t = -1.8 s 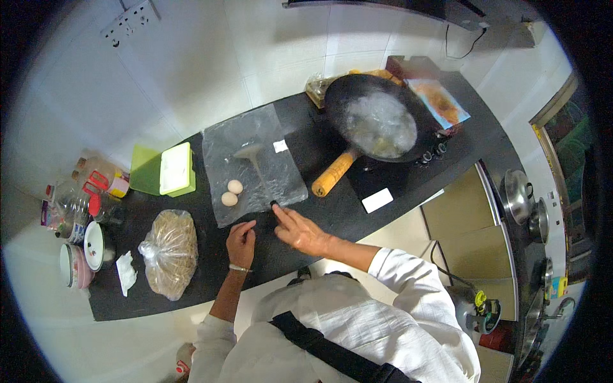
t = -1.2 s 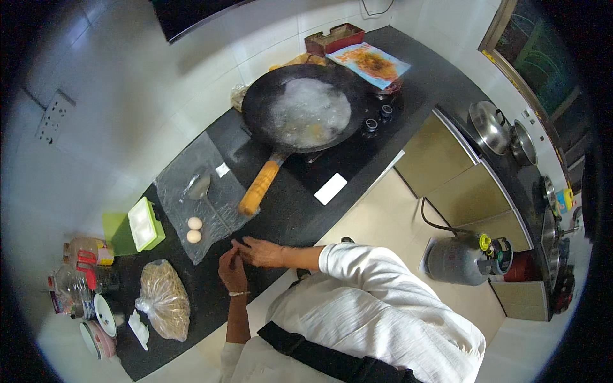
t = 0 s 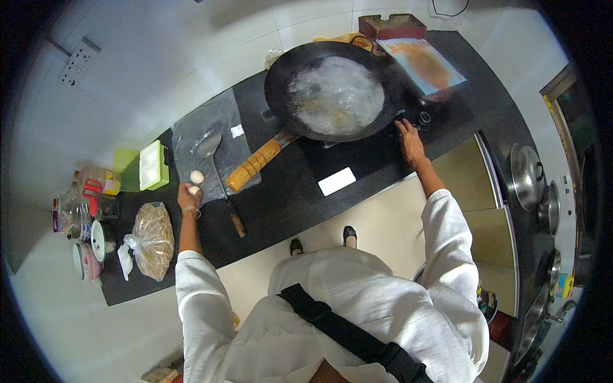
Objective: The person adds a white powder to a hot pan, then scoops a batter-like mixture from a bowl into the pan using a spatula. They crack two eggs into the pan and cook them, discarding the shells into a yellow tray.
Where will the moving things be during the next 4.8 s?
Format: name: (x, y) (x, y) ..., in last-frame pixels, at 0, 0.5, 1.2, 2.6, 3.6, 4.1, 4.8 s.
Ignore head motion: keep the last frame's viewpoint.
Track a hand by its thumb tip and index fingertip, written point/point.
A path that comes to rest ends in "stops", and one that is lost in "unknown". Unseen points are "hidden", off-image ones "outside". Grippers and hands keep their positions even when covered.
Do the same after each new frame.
pale egg (shell): (193, 191) (214, 210) (302, 214) (406, 178) (408, 178) (408, 176) (373, 189)
left hand: (198, 189)/(189, 184) (215, 208)/(212, 202) (303, 210)/(305, 206) (351, 223)/(351, 216) (352, 225)/(353, 218) (352, 226)/(353, 219) (364, 197)/(377, 176)
right hand: (406, 137)/(399, 122) (405, 132)/(401, 120) (384, 143)/(395, 126) (400, 178)/(412, 171) (403, 178)/(415, 170) (403, 176)/(414, 168) (390, 180)/(372, 183)

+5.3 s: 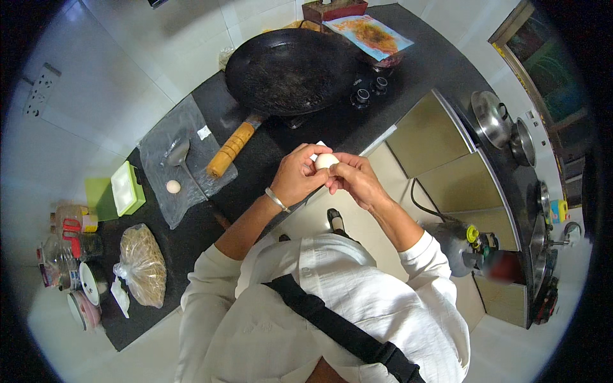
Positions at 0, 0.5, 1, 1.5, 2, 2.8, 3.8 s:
pale egg (shell): (326, 163) (311, 140) (301, 64) (297, 67) (291, 75) (287, 77) (282, 67)
left hand: (323, 173)/(329, 152) (316, 151)/(316, 132) (309, 67)/(305, 59) (296, 69)/(294, 63) (291, 75)/(287, 71) (288, 82)/(284, 76) (278, 76)/(279, 64)
right hand: (331, 168)/(322, 164) (318, 143)/(311, 142) (304, 61)/(302, 68) (297, 61)/(299, 67) (288, 69)/(290, 73) (287, 77)/(289, 77) (298, 67)/(290, 59)

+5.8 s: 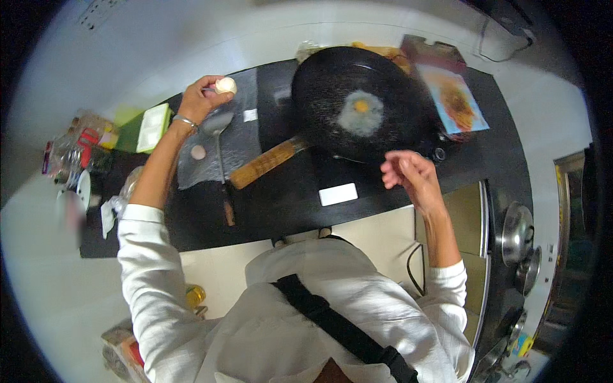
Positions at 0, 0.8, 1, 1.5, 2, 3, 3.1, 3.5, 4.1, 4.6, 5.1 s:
pale egg (shell): (225, 86) (199, 160) (198, 163) hidden hidden (209, 164) stops
pale egg (shell): (198, 152) (198, 152) (198, 152) (199, 148) (195, 144) (363, 219) (374, 218) (410, 216) (408, 210) stops
left hand: (230, 96)/(225, 80) (202, 165)/(191, 160) (206, 166)/(192, 159) (210, 150)/(196, 138) (199, 146)/(192, 136) (346, 238)/(365, 206) (346, 239)/(368, 205) (341, 238)/(357, 211) (340, 239)/(355, 214) (341, 242)/(357, 219) (346, 242)/(361, 219)
right hand: (402, 159)/(388, 156) (360, 199)/(350, 200) (358, 201)/(349, 202) (353, 204)/(343, 205) (352, 209)/(343, 208) (348, 225)/(349, 208) (369, 219)/(362, 209) (399, 213)/(413, 212) (399, 210)/(413, 207) (401, 208)/(414, 204) (403, 209)/(417, 204)

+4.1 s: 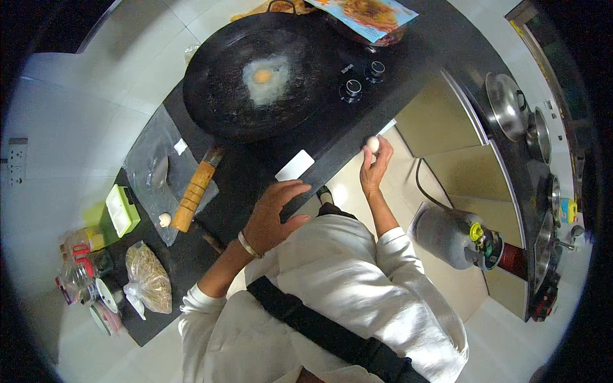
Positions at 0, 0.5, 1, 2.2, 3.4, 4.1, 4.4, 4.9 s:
pale egg (shell): (373, 144) (370, 141) (374, 140) (272, 110) (262, 72) (260, 74) stops
left hand: (307, 220)/(307, 188) (309, 222)/(310, 192) (313, 221)/(314, 190) (261, 122)/(269, 98) (255, 68)/(257, 66) (254, 70)/(255, 68) stops
right hand: (367, 146)/(379, 136) (367, 144)/(378, 132) (370, 143)/(381, 130) (277, 98)/(268, 102) (252, 63)/(257, 70) (248, 66)/(254, 71) stops

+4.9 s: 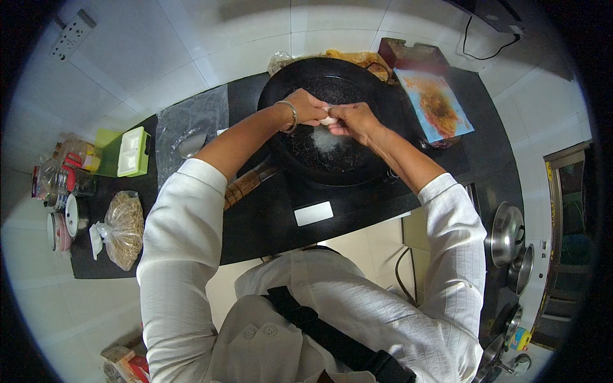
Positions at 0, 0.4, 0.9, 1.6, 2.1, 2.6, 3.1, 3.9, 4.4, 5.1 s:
pale egg (shell): (329, 117) (324, 123) (323, 124) (316, 126) (308, 125) (303, 111) (328, 109) (339, 105) (341, 106) (386, 137)
left hand: (329, 115)/(328, 110) (328, 119)/(322, 114) (327, 120)/(321, 115) (311, 131)/(313, 118) (298, 129)/(303, 115) (301, 121)/(300, 107) (311, 95)/(311, 86) (334, 104)/(335, 88) (336, 112)/(339, 88) (176, 131)/(174, 122)
right hand: (328, 110)/(326, 114) (324, 114)/(324, 118) (322, 116)/(322, 119) (316, 128)/(316, 124) (317, 133)/(313, 123) (323, 123)/(317, 114) (335, 114)/(333, 102) (343, 116)/(342, 101) (349, 113)/(345, 100) (395, 148)/(389, 133)

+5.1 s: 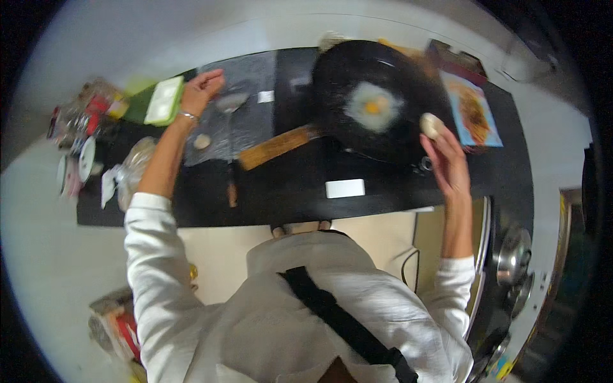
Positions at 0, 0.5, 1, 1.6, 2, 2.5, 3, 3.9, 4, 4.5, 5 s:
pale egg (shell): (202, 142) (204, 138) (204, 136) (219, 153) (248, 208) (207, 318) (190, 368) (167, 377) (170, 381) outside outside
pale egg (shell): (431, 125) (435, 146) (438, 159) (415, 152) (317, 206) (201, 309) (186, 362) (164, 377) (167, 382) outside outside
left hand: (223, 80)/(221, 72) (214, 142)/(193, 130) (212, 140)/(201, 133) (230, 154)/(217, 146) (265, 212)/(248, 195) (221, 309)/(202, 300) (195, 360)/(174, 362) (166, 373)/(157, 380) (169, 377)/outside outside outside
right hand: (439, 137)/(434, 123) (441, 159)/(438, 143) (443, 171)/(441, 157) (423, 162)/(417, 146) (328, 212)/(317, 192) (209, 311)/(198, 301) (191, 361)/(182, 356) (169, 376)/(161, 376) (171, 380)/(165, 381) outside outside

